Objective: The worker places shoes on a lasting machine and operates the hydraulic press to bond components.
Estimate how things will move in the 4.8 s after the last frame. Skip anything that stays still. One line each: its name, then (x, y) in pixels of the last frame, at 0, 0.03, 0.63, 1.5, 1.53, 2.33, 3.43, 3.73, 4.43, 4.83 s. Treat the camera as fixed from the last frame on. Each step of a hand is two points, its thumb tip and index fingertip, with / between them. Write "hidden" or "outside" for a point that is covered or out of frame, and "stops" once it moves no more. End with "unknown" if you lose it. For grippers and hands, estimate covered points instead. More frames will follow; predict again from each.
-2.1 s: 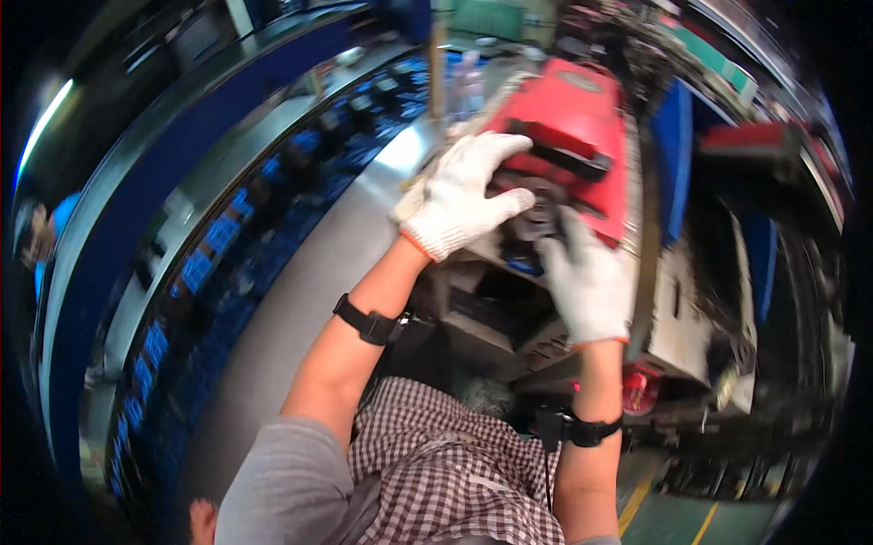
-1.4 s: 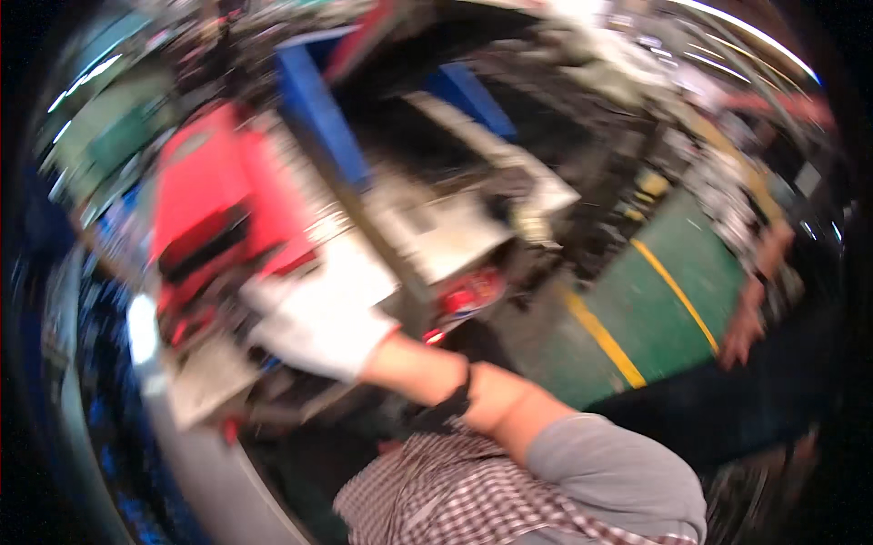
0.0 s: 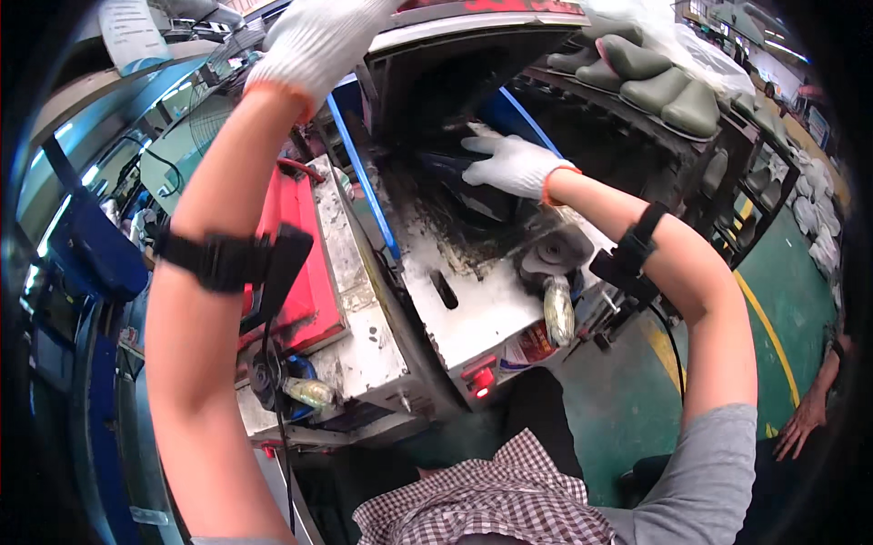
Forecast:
red press lid with black handle: (289, 259) (289, 259) (289, 259) (289, 259) (289, 259) (269, 252) (267, 247) (265, 247) (271, 239) (272, 240)
red press lid with black handle: (464, 54) (464, 53) (476, 63) (483, 164) (481, 163) (455, 156) (459, 153) (463, 153) (460, 165) (458, 161)
cam lock lever with taped handle: (558, 307) (558, 307) (558, 307) (577, 290) (579, 286) hidden hidden hidden (614, 257) (614, 257)
left hand: outside outside (457, 8)/outside (491, 232)/(516, 187) (493, 232)/(517, 188) (269, 315)/(260, 301) (294, 319)/(275, 310) (293, 316)/(272, 305) (269, 308)/(257, 307) (272, 309)/(259, 307)
right hand: (468, 173)/(469, 141) (465, 172)/(469, 140) (462, 207)/(469, 161) (565, 317)/(558, 300) (578, 304)/(571, 285) (549, 196)/(538, 168) (563, 187)/(549, 164) (560, 189)/(545, 165) (529, 204)/(517, 184) (532, 206)/(518, 185)

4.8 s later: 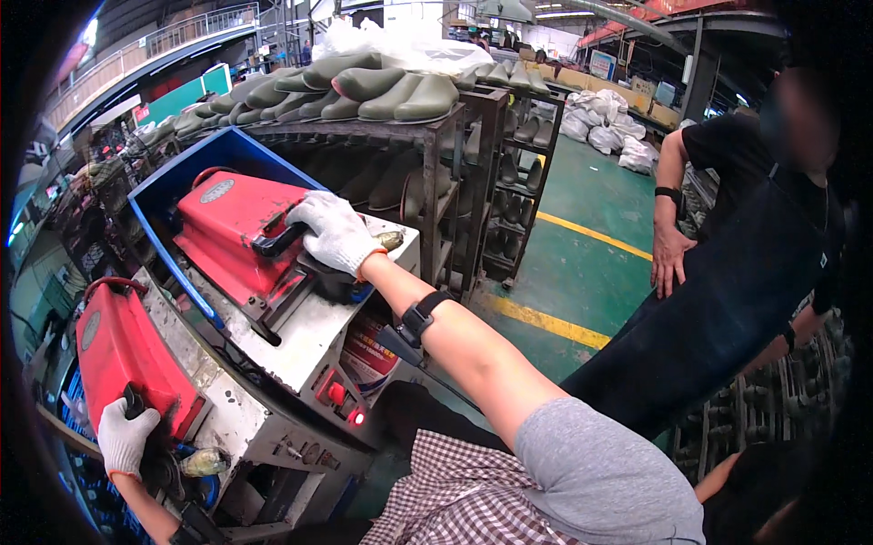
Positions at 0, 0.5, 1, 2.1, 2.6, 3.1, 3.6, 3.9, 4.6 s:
right hand: (309, 236)/(293, 223) (313, 233)/(296, 222) (309, 235)/(293, 224) (308, 235)/(292, 225) (309, 233)/(292, 222) (310, 234)/(294, 223) (313, 232)/(295, 220) (313, 229)/(296, 220) (207, 397)/(188, 379)

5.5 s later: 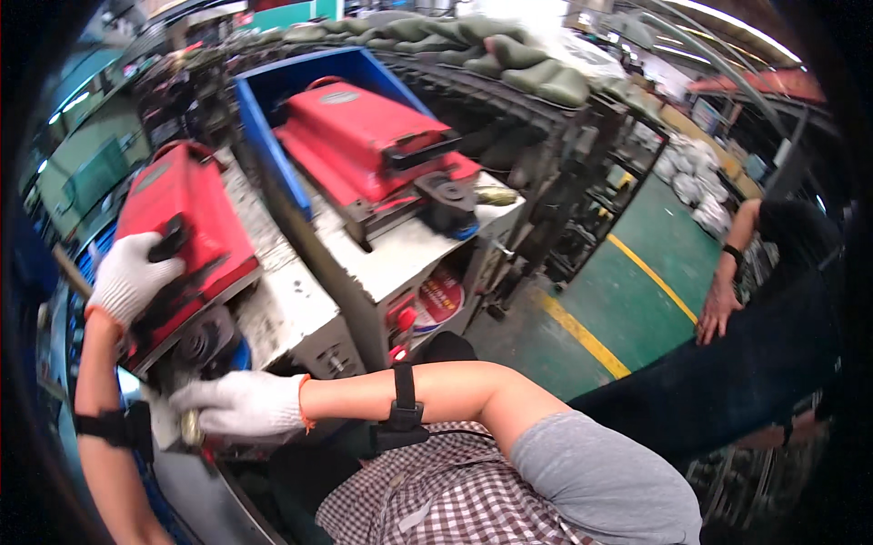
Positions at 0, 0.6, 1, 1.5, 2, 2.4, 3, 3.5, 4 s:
red press lid with black handle: (184, 225) (158, 151) (123, 158) stops
black shoe with olive sole: hidden (175, 252) (173, 258) (123, 423) (117, 504) (125, 497) (125, 497) hidden hidden
black shoe with olive sole: hidden hidden hidden hidden hidden hidden hidden (97, 420) (172, 248)
left hand: (172, 265)/(162, 257) (106, 171)/(81, 121) (114, 326)/(84, 299) (116, 462)/(106, 419) (119, 490)/(117, 505) unknown
right hand: (204, 423)/(177, 400) (185, 241)/(195, 208) (161, 266)/(164, 230) (126, 394)/(112, 365) (281, 219)/(270, 201) (287, 260)/(270, 245) (264, 263)/(253, 251) (131, 429)/(115, 365) (155, 230)/(171, 203)

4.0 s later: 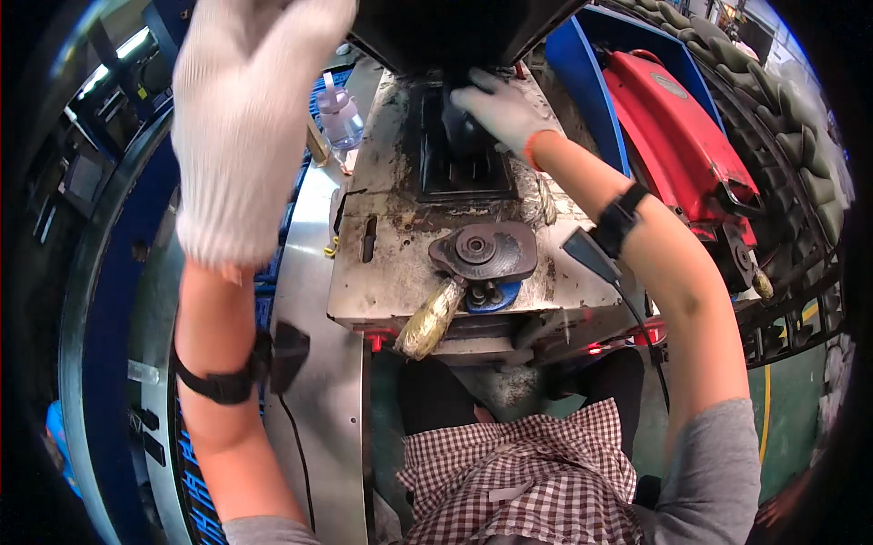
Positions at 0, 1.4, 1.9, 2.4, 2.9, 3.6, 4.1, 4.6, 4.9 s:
red press lid with black handle: (457, 27) (478, 112) (483, 113) (478, 112) (454, 119) stops
red press lid with black handle: (675, 136) (675, 136) (675, 136) (675, 136) (675, 136) (710, 68) (630, 56) stops
cam lock lever with taped handle: (432, 316) (412, 312) (485, 270) (485, 270) (485, 270) (485, 270) (485, 270) (525, 253) (536, 249)
cam lock lever with taped handle: (760, 282) (760, 282) (760, 282) (736, 267) (707, 291) (698, 305) hidden hidden hidden
black shoe with olive sole: hidden hidden hidden hidden hidden (670, 157) (675, 172) (231, 374) (196, 334)
left hand: outside (506, 184)/(474, 180) (479, 173)/(449, 179) (497, 131)/(480, 136) (690, 257)/(705, 225) (752, 65)/(754, 15) (699, 258)/(667, 225) (249, 359)/(251, 352) (208, 322)/(199, 330)
right hand: (454, 98)/(471, 81) (439, 317)/(392, 312) (645, 298)/(609, 262) (753, 258)/(748, 253) (718, 310)/(735, 278) (667, 178)/(678, 146) (756, 199)/(713, 179) (519, 290)/(499, 246) (522, 280)/(503, 244)

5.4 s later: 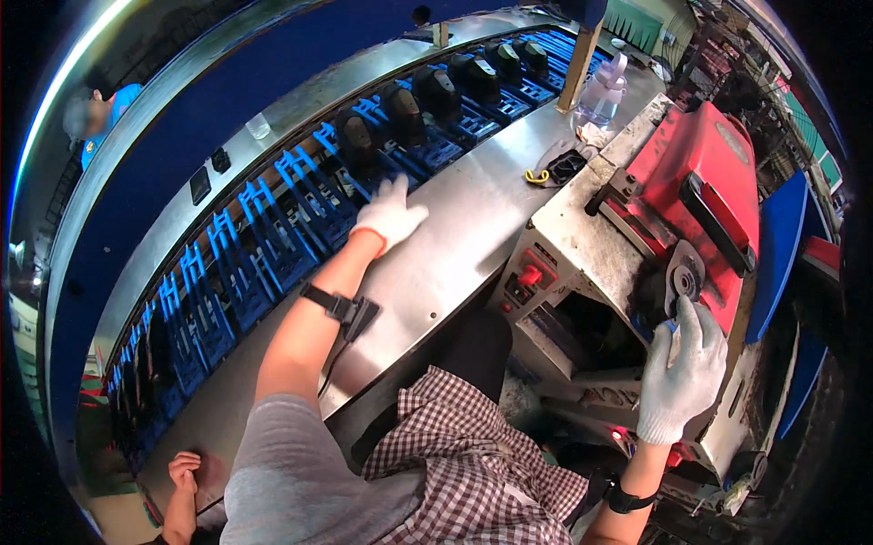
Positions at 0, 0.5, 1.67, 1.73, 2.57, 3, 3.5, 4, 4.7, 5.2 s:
cam lock lever with taped handle: (682, 324) (683, 319) (688, 318) (687, 318) (689, 318) (689, 318) (691, 318) (692, 320) (672, 318) (703, 355)
black shoe with olive sole: hidden hidden hidden hidden hidden hidden (219, 233) (236, 226) (364, 300) hidden
left hand: (419, 209)/(395, 175) (427, 255)/(398, 203) (428, 255)/(393, 198) (428, 255)/(393, 199) (426, 255)/(390, 198) (426, 256)/(390, 198) (426, 255)/(391, 199) (278, 194)/(277, 197) (273, 193)/(272, 193) (595, 345)/(627, 240)
right hand: (668, 332)/(685, 300) (673, 328)/(691, 291) (680, 321)/(699, 286) (680, 321)/(699, 286) (681, 322)/(700, 288) (682, 322)/(700, 289) (683, 321)/(701, 287) (684, 323)/(699, 288) (663, 313)/(682, 295) (658, 438)/(729, 336)

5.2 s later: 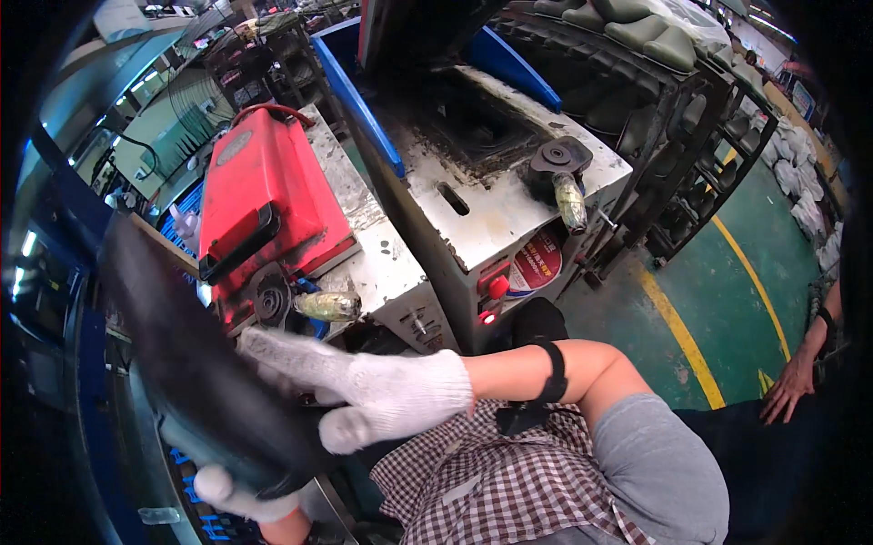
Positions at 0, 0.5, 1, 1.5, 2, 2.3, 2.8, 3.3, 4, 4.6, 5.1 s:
red press lid with black handle: (423, 30) (423, 30) (423, 19) (500, 68) (450, 90) (450, 90) (447, 90) (457, 90) (458, 88) stops
cam lock lever with taped handle: (569, 199) (569, 199) (569, 199) (567, 187) (578, 192) (593, 163) hidden hidden hidden hidden hidden
black shoe with olive sole: (198, 375) (462, 85) (475, 106) hidden hidden hidden hidden hidden hidden hidden hidden
left hand: (206, 476)/(211, 375) outside outside (513, 15)/(504, 5) (527, 121)/(517, 114) (521, 128)/(519, 108) (273, 228)/(260, 209) (293, 238)/(274, 232) (291, 233)/(274, 228) stops
right hand: (318, 424)/(262, 318) (464, 79)/(468, 66) (446, 122)/(453, 95) (545, 225)/(537, 198) (589, 211)/(575, 190) (583, 117)/(574, 96) (535, 122)/(523, 100) (548, 116)/(536, 95) (552, 113)/(537, 93) stops

